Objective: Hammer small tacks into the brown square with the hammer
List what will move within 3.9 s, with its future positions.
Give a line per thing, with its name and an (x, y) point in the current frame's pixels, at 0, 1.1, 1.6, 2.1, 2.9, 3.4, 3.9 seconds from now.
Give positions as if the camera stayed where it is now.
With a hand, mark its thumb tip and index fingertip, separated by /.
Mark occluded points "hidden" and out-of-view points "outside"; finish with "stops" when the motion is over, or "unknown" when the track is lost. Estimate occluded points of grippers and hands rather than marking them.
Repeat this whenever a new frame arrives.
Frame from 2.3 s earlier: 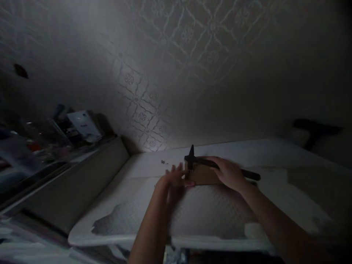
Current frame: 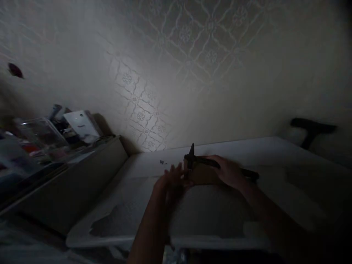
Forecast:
black hammer: (212, 163) (215, 162) (226, 159) (235, 160) (233, 162) (237, 167) (237, 167)
small metal tack: (166, 164) (166, 164) (166, 164) (166, 164) hidden hidden (171, 157)
left hand: (194, 185)/(189, 171) (195, 185)/(189, 170) (194, 186)/(186, 164) (193, 173)/(183, 161) (164, 165)/(163, 163) (164, 164)/(165, 164) (176, 157)/(176, 158)
right hand: (214, 168)/(206, 159) (217, 166)/(208, 159) (226, 161)/(221, 155) (235, 162)/(232, 158) (229, 159)/(228, 155) unknown

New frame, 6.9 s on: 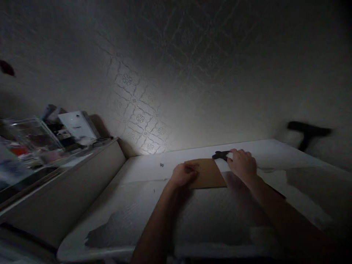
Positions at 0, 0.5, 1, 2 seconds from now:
black hammer: (239, 166) (239, 167) (239, 166) (233, 160)

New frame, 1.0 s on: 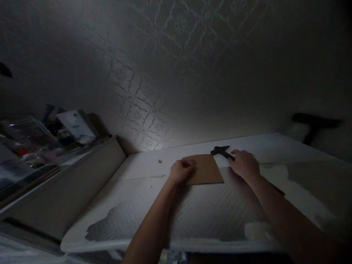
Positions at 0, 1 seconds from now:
black hammer: (237, 161) (230, 155)

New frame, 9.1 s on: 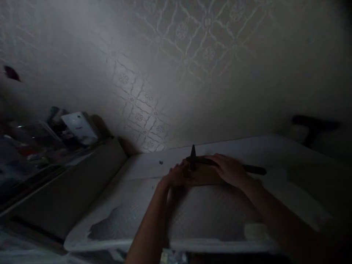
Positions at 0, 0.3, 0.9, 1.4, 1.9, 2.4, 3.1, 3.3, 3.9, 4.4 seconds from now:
black hammer: (215, 163) (215, 162) (215, 161) (223, 158) (241, 159) (243, 161) (243, 163) stops
right hand: (215, 165)/(205, 158) (214, 165)/(205, 157) (213, 163)/(206, 156) (219, 159)/(214, 152) (237, 158)/(234, 155) (239, 160)/(238, 156) (236, 157)/(237, 152) (230, 156)/(228, 150) (214, 163)/(211, 163) (214, 164)/(210, 164)

